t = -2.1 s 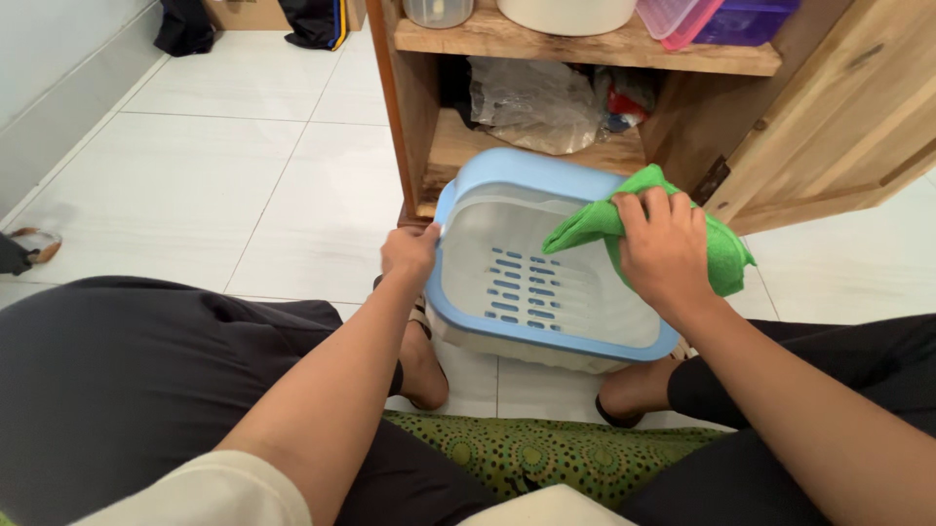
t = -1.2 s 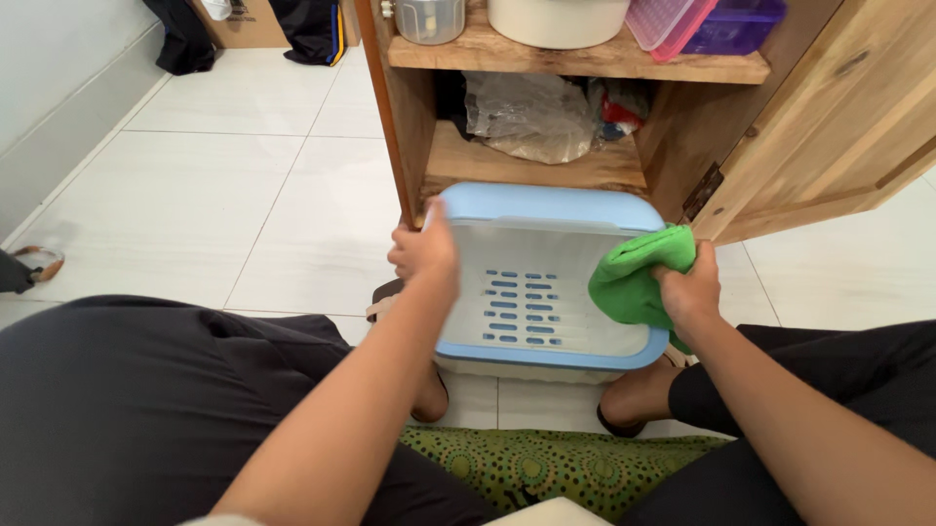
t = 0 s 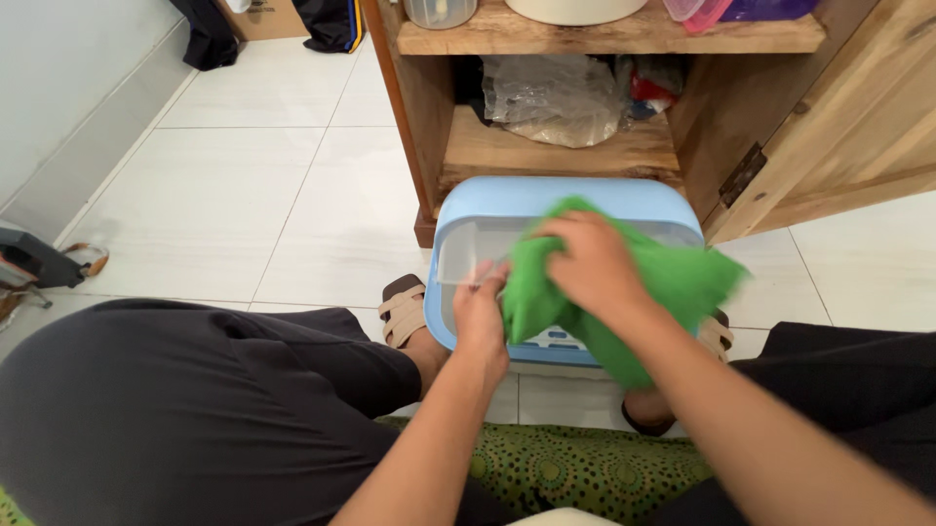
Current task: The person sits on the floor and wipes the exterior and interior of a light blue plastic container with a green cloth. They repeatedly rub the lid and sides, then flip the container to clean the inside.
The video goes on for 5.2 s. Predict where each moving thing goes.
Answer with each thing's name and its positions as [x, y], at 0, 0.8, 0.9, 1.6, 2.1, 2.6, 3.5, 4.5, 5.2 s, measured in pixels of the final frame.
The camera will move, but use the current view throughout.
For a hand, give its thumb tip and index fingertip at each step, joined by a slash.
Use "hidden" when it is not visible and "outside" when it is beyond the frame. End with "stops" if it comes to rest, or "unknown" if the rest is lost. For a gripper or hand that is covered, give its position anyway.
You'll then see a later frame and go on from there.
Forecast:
light blue plastic container with clear lid: [563, 273] [562, 270] [567, 267] [560, 268] [566, 269] [569, 275] [564, 275] [577, 254] [554, 255]
green cloth: [617, 285] [523, 262] [587, 272] [507, 250] [613, 287] [502, 262] [661, 309] [655, 264] [619, 187]
left hand: [495, 277]/[492, 260] [490, 329]/[492, 318] [489, 331]/[494, 318] [483, 342]/[493, 345] [493, 341]/[496, 346] [475, 344]/[481, 346] [505, 304]/[481, 265] [541, 263]/[535, 211] [521, 266]/[514, 217]
right hand: [566, 259]/[544, 237] [476, 242]/[449, 221] [537, 238]/[519, 210] [434, 256]/[430, 228] [549, 278]/[564, 229] [425, 314]/[428, 291] [708, 258]/[717, 239] [660, 207]/[692, 187] [558, 155]/[560, 155]

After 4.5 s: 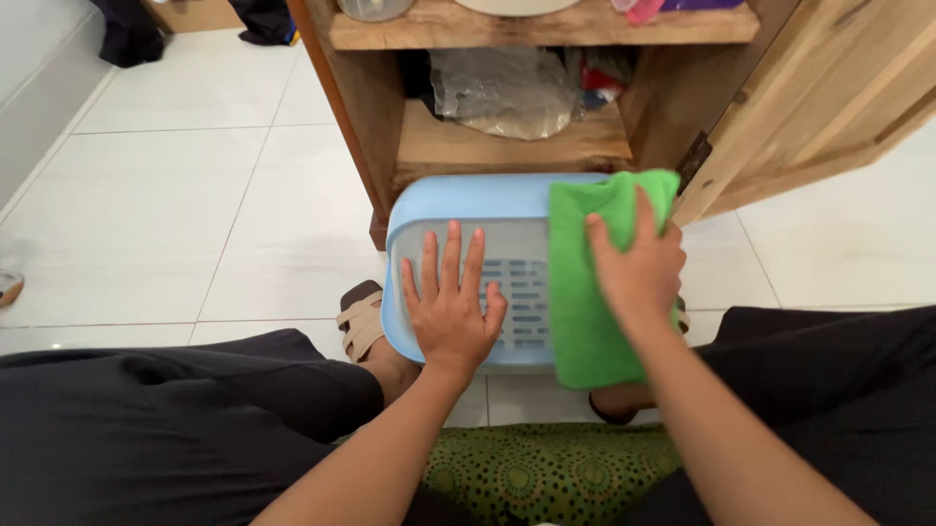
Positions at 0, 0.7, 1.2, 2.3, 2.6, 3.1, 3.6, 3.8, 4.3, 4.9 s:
light blue plastic container with clear lid: [526, 272] [503, 274] [494, 268] [510, 270] [508, 277] [532, 273] [532, 265] stops
green cloth: [605, 275] [567, 196] [458, 215] [594, 233] [563, 236] [649, 249] [648, 319] [664, 276] [668, 325] [660, 256]
left hand: [490, 284]/[480, 232] [471, 289]/[458, 239] [470, 282]/[450, 241] [483, 288]/[466, 238] [483, 288]/[456, 246] [611, 213]/[592, 175] [635, 215]/[607, 167] stops
right hand: [606, 218]/[635, 196] [504, 167]/[507, 165] [382, 201]/[388, 193] [557, 181]/[570, 169] [506, 198]/[516, 179] [665, 198]/[646, 213] [669, 253]/[668, 260] [648, 222]/[651, 215] [656, 264]/[646, 271] [641, 211]/[634, 207]

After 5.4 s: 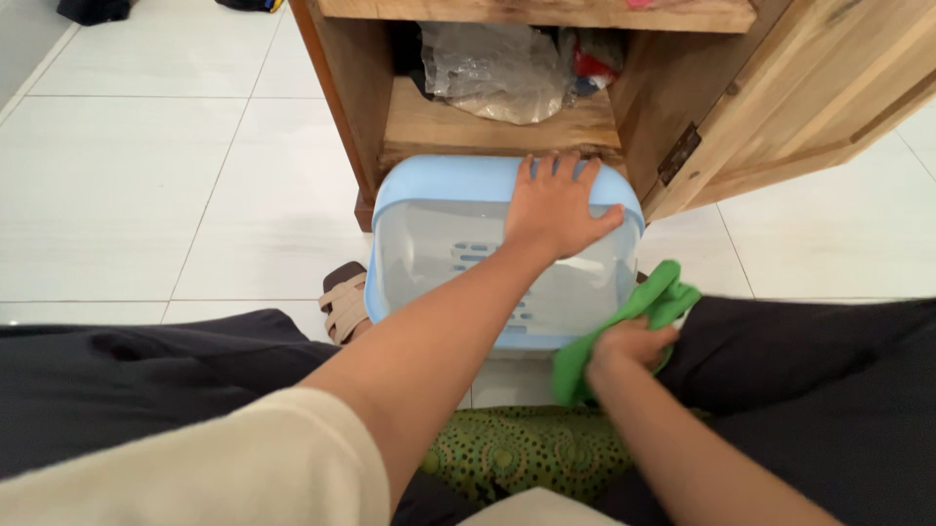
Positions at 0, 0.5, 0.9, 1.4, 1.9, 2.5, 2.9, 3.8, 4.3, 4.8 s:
light blue plastic container with clear lid: [505, 253] [505, 265] [509, 259] [499, 274] [514, 261] [503, 267] [507, 260] [494, 266] [492, 270] [507, 268]
green cloth: [626, 324] [532, 347] [538, 347] [576, 291] [562, 241] [624, 229] [655, 157] [601, 185] [574, 211] [494, 216]
left hand: [620, 213]/[591, 159] [602, 224]/[590, 173] [551, 303]/[571, 244] [545, 236]/[547, 178] [550, 174]/[524, 175] [514, 172]/[507, 174] [473, 188]/[462, 158] [455, 236]/[430, 175] [409, 216]/[391, 181] [341, 247]/[345, 247]
right hand: [640, 303]/[649, 315] [516, 350]/[522, 363] [554, 337]/[562, 341] [632, 282]/[622, 271] [570, 242]/[559, 251] [643, 230]/[633, 218] [649, 164]/[658, 148] [595, 187]/[585, 162] [535, 240]/[533, 207] [426, 254]/[427, 210]

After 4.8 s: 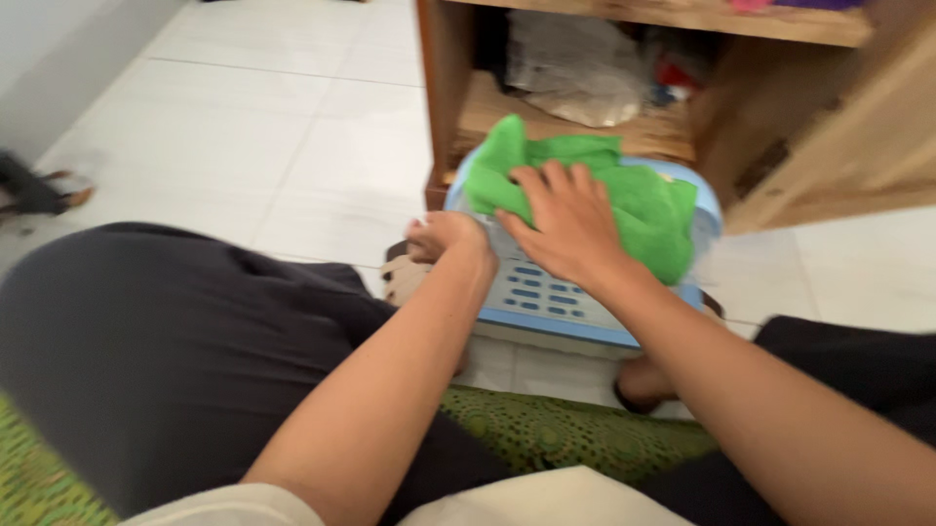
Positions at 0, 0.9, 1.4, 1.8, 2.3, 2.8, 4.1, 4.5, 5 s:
light blue plastic container with clear lid: [579, 253] [562, 245] [570, 253] [580, 245] [588, 248] [585, 244] [581, 242] [601, 236] [576, 231]
green cloth: [585, 194] [578, 204] [511, 199] [609, 238] [595, 215] [689, 231] [697, 205] [658, 207] [598, 153]
left hand: [426, 213]/[426, 215] [412, 230]/[439, 218] [451, 163]/[437, 154] [498, 171]/[484, 146] [470, 177]/[485, 158] [462, 190]/[455, 177] [453, 205]/[454, 192] [484, 194]/[477, 153] [537, 176]/[527, 136]
right hand: [513, 223]/[519, 183] [497, 236]/[502, 185] [420, 264]/[416, 232] [553, 280]/[547, 224] [512, 222]/[519, 175] [691, 219]/[716, 196] [678, 139]/[663, 170] [590, 181]/[629, 144] [552, 128]/[555, 140]

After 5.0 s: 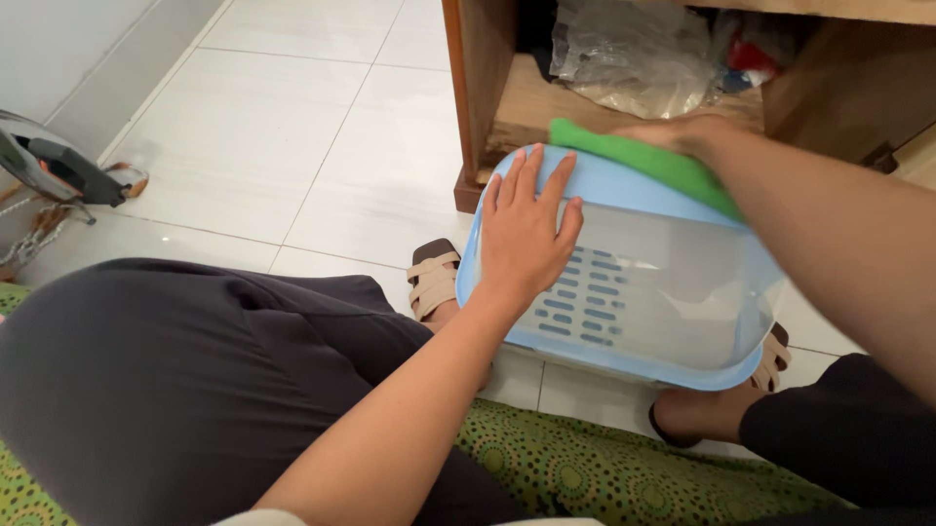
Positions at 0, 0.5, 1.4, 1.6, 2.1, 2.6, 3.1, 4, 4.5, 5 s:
light blue plastic container with clear lid: [620, 267] [611, 259] [586, 255] [590, 256] [609, 269] [623, 273] [600, 272] [595, 290] [582, 282] [596, 273]
green cloth: [651, 165] [777, 228] [537, 153] [623, 153] [787, 234] [699, 347] [654, 179] [492, 208] [563, 184] [689, 241]
left hand: [577, 202]/[569, 156] [574, 196]/[560, 154] [549, 190]/[518, 154] [552, 192]/[522, 159] [566, 196]/[544, 166] [574, 203]/[556, 171] [580, 229]/[567, 185] [585, 298]/[608, 276] [583, 292]/[610, 265] [567, 173]/[560, 160]
right hand: [600, 136]/[602, 146] [753, 155]/[732, 178] [508, 153]/[525, 163] [563, 142]/[579, 157] [754, 193]/[733, 217] [724, 341]/[770, 345] [579, 149]/[582, 145] [445, 303]/[442, 292] [527, 149]/[535, 149] [632, 209]/[664, 172]

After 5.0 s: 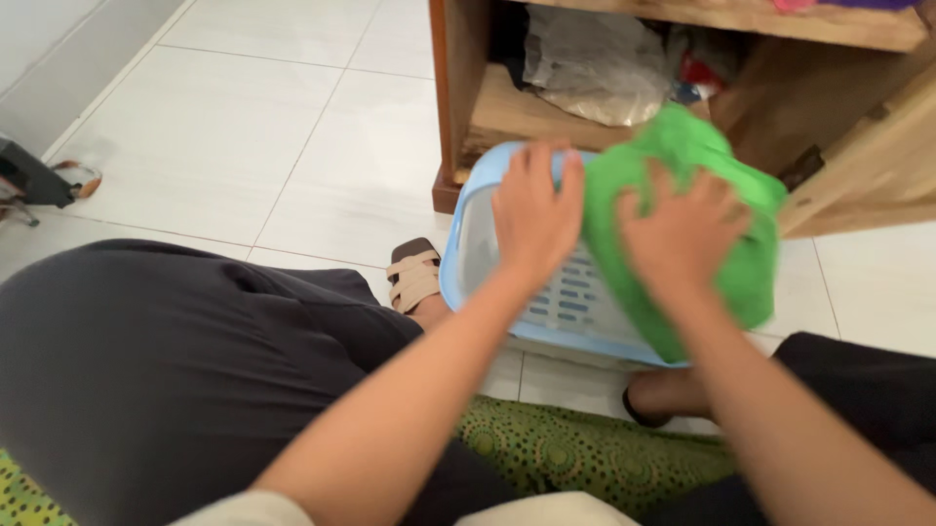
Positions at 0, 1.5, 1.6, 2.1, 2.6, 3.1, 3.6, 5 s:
light blue plastic container with clear lid: [600, 256] [624, 266] [624, 264] [616, 260] stops
green cloth: [683, 229] [695, 241] [698, 229] [750, 254] [679, 202] [758, 238] [584, 167] [722, 344]
left hand: [575, 159]/[567, 148] [598, 185]/[598, 152] [592, 187]/[593, 152] [602, 201]/[595, 161] [602, 201]/[599, 146] stops
right hand: [631, 199]/[660, 165] [615, 238]/[647, 186] [630, 202]/[653, 159] [777, 176]/[741, 203] [593, 158]/[606, 145] [738, 168]/[713, 197] [512, 171]/[506, 154] [758, 323]/[763, 337]

